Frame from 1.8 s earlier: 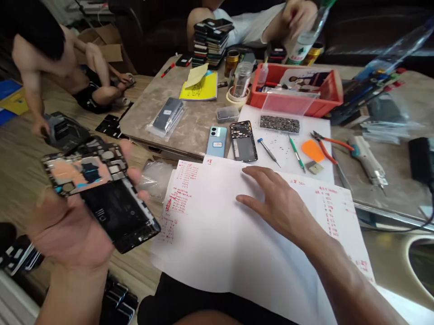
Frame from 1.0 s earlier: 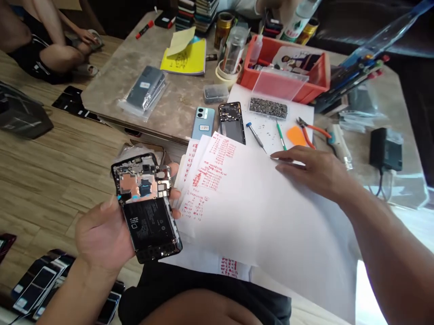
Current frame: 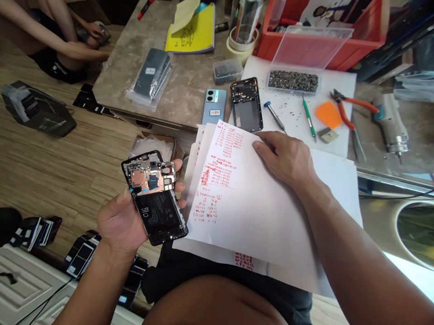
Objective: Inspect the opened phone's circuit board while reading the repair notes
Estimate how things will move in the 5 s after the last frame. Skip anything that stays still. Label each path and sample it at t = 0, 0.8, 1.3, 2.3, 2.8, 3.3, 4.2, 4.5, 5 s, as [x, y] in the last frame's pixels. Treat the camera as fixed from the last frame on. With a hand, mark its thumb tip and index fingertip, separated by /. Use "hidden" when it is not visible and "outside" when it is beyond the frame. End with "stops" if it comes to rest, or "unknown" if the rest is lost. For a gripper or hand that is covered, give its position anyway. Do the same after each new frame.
opened phone with exposed circuit board: [155, 197] [169, 201] [169, 200] [170, 198] stops
left hand: [128, 188]/[153, 149] [156, 191]/[180, 174] [157, 188]/[181, 174] [158, 187]/[183, 172] stops

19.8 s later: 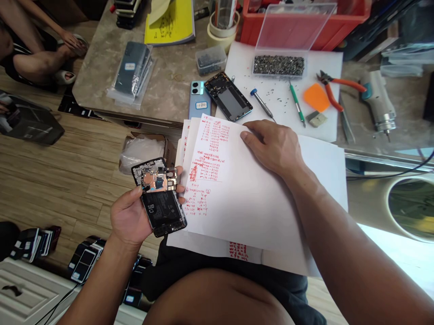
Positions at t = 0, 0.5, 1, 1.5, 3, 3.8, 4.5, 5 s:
left hand: [147, 186]/[168, 172] [148, 185]/[166, 172] [147, 186]/[168, 171] [148, 186]/[166, 167] [147, 187]/[168, 166] [145, 186]/[163, 168] [148, 182]/[167, 161] [148, 181]/[169, 161]

